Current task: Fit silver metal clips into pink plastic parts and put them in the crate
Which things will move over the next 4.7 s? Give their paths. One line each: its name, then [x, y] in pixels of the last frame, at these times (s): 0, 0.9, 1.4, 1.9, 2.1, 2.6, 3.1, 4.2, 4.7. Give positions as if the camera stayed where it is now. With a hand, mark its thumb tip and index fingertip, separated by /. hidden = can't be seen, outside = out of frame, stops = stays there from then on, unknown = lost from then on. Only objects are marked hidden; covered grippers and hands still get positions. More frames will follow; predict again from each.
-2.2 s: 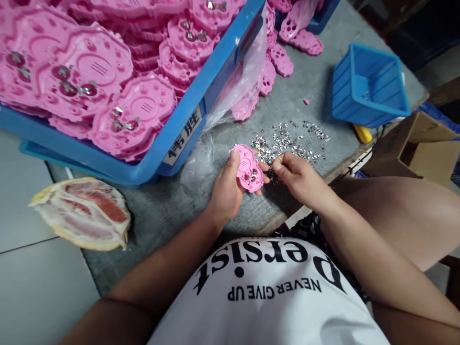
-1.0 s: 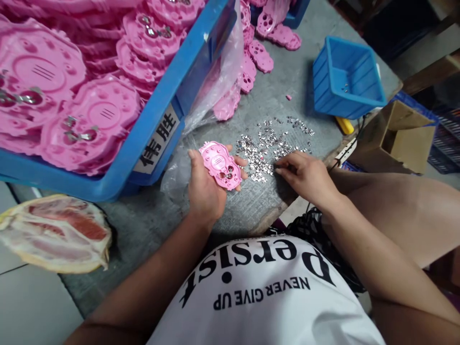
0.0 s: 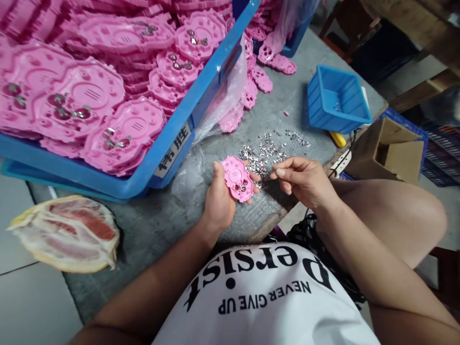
pink plastic part: [238, 179] [244, 174] [255, 175] [256, 177] [256, 177] [253, 175] [242, 175] [248, 174] [249, 175]
small silver metal clip: [272, 172] [265, 176] [267, 173] [265, 176] [265, 177] [262, 178] hidden hidden hidden
left hand: [218, 155]/[248, 164] [244, 169]/[248, 154] [269, 192]/[254, 164] [268, 197]/[257, 167] [269, 197]/[258, 167] [253, 177]/[254, 156] [251, 181]/[243, 159] [256, 177]/[252, 165] [258, 177]/[253, 167]
right hand: [274, 171]/[274, 169] [264, 179]/[272, 181] [266, 175]/[272, 178] [263, 176]/[270, 179] [263, 178]/[270, 181] [287, 161]/[293, 165] [335, 149]/[339, 151] [302, 167]/[299, 167] [305, 165]/[301, 168]

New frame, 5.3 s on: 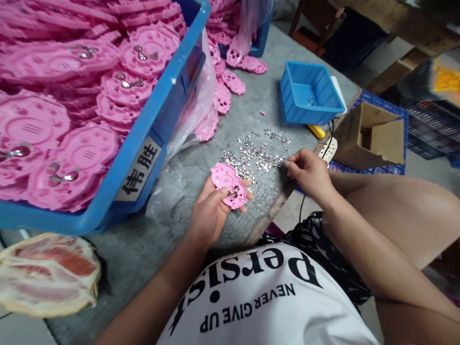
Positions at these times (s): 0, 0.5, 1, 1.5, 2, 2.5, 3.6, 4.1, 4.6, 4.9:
pink plastic part: [229, 185] [228, 185] [227, 185] [221, 183] [216, 180] [212, 178] [219, 182] [219, 184] [223, 184] [233, 187]
small silver metal clip: hidden hidden hidden hidden hidden hidden [246, 182] [235, 194] [238, 194] [245, 200]
left hand: [231, 187]/[232, 175] [234, 189]/[232, 176] [235, 190]/[231, 176] [229, 188]/[224, 172] [225, 186]/[219, 171] [220, 183]/[215, 168] [237, 188]/[219, 171] [235, 191]/[213, 171] [235, 193]/[219, 173] [239, 198]/[230, 173]
right hand: [285, 163]/[289, 165] [286, 162]/[281, 160] [288, 160]/[279, 159] [269, 168]/[264, 164] [271, 164]/[262, 159] [267, 168]/[255, 164] [247, 180]/[253, 185] [228, 198]/[241, 196] [239, 192]/[245, 198] [246, 197]/[251, 200]

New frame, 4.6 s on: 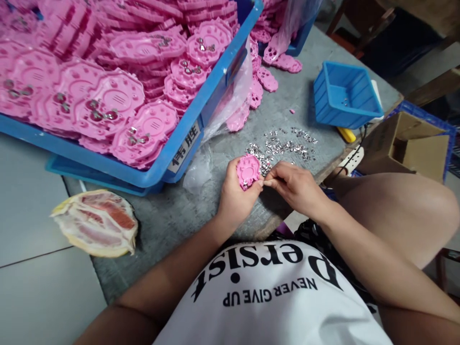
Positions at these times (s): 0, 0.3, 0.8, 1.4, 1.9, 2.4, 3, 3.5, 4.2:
pink plastic part: [248, 172] [257, 176] [253, 174] [255, 178] [259, 182] [260, 185] [260, 184] [256, 182] [242, 162]
small silver metal clip: [262, 182] [267, 189] [265, 188] [267, 170] [263, 188] [264, 190] [263, 190] hidden hidden
left hand: [258, 182]/[247, 161] [261, 187]/[257, 162] [265, 188]/[255, 165] [261, 179]/[258, 162] [259, 177]/[262, 162] [261, 178]/[264, 164] [263, 186]/[267, 169] [267, 188]/[263, 171] [223, 162]/[255, 144]
right hand: [264, 180]/[268, 187] [269, 186]/[272, 190] [267, 187]/[271, 190] [267, 172]/[271, 181] [264, 181]/[268, 187] [263, 185]/[270, 192] [267, 178]/[272, 189] [273, 173]/[274, 179] [252, 177]/[253, 160]

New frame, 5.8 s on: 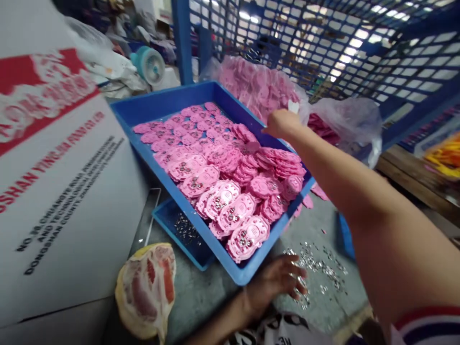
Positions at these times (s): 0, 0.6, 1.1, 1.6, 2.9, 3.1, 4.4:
pink plastic part: hidden [307, 198] [305, 299] outside [298, 294] [296, 294] [285, 270]
small silver metal clip: hidden hidden hidden hidden hidden [321, 251] [303, 289]
left hand: [297, 283]/[299, 260] [304, 287]/[303, 265] [314, 320]/[315, 282] [360, 322]/[342, 295] [319, 298]/[303, 298] [316, 295]/[303, 298] [306, 288]/[297, 279]
right hand: [257, 130]/[268, 126] [303, 210]/[308, 204] [314, 302]/[315, 304] outside [326, 256]/[320, 247] [328, 259]/[317, 250] [303, 294]/[307, 289]

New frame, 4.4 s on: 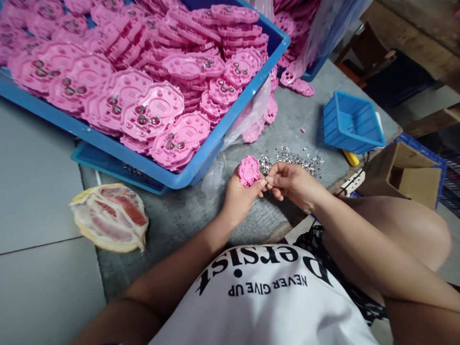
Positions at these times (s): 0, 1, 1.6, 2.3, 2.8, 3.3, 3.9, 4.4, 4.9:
pink plastic part: [249, 172] [258, 173] [260, 174] [256, 171] [252, 174] [248, 173] stops
small silver metal clip: [265, 180] [272, 171] [268, 174] [264, 175] [258, 178] [252, 178] hidden hidden [248, 183]
left hand: [269, 180]/[262, 176] [270, 183]/[261, 159] [275, 186]/[259, 163] [268, 181]/[255, 157] [263, 181]/[251, 161] [257, 178]/[250, 164] [258, 181]/[251, 168] [255, 177]/[249, 169] [243, 160]/[252, 165]
right hand: [262, 183]/[272, 180] [269, 171]/[275, 177] [267, 176]/[273, 180] [271, 169]/[276, 170] [300, 151]/[303, 152] [284, 151]/[279, 154] [277, 156]/[273, 158] [263, 155]/[260, 156] [268, 164]/[275, 167]

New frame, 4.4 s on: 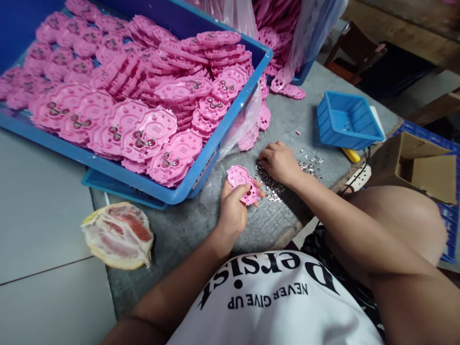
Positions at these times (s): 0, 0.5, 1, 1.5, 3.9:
pink plastic part: [242, 184] [244, 183] [249, 181] [248, 179] [253, 181]
small silver metal clip: hidden [265, 174] [257, 184] [259, 181] [260, 180]
left hand: [252, 184]/[246, 177] [239, 169]/[249, 173] [233, 172]/[262, 172] [232, 172]/[252, 154] [258, 189]/[250, 170]
right hand: [260, 161]/[258, 162] [263, 171]/[271, 173] [255, 181]/[265, 186] [258, 181]/[265, 187] [260, 178]/[263, 186]

